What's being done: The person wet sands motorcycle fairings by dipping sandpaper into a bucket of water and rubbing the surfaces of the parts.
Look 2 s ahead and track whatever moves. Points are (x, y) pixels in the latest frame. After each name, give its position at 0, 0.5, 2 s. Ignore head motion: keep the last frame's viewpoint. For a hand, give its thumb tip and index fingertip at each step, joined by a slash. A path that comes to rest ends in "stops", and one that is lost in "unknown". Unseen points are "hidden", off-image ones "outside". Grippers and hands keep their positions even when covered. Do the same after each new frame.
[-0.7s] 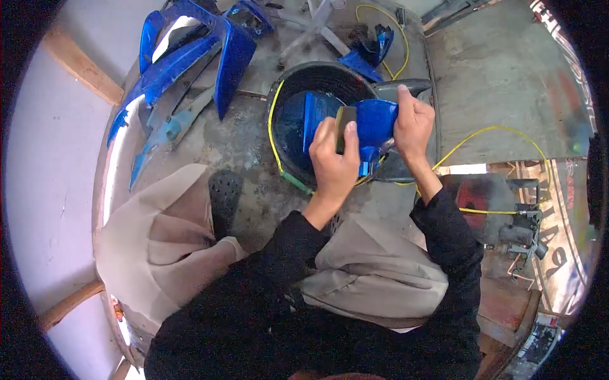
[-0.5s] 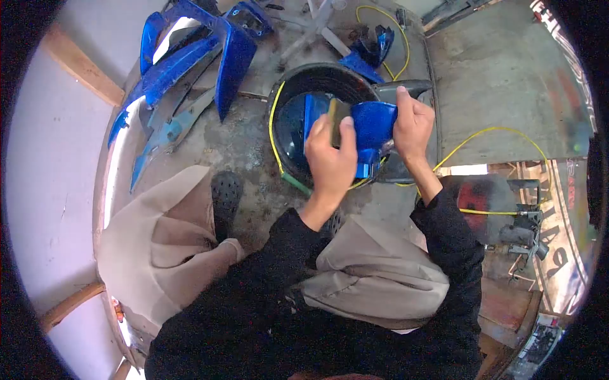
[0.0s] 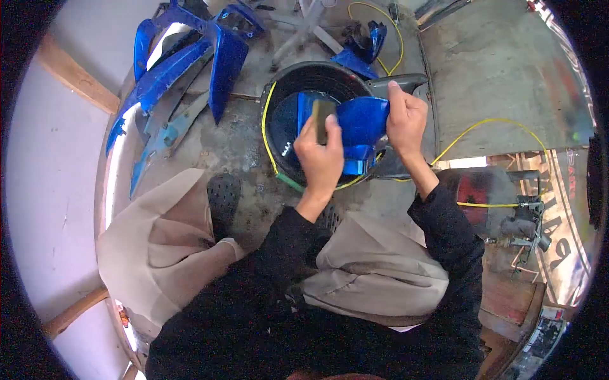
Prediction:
olive-brown sandpaper sheet: (323, 119) (310, 133) (385, 112)
left hand: (331, 116)/(330, 114) (319, 128)/(318, 131) (380, 143)/(388, 117)
right hand: (391, 83)/(393, 112) (383, 85)/(387, 113) (418, 92)/(379, 112)

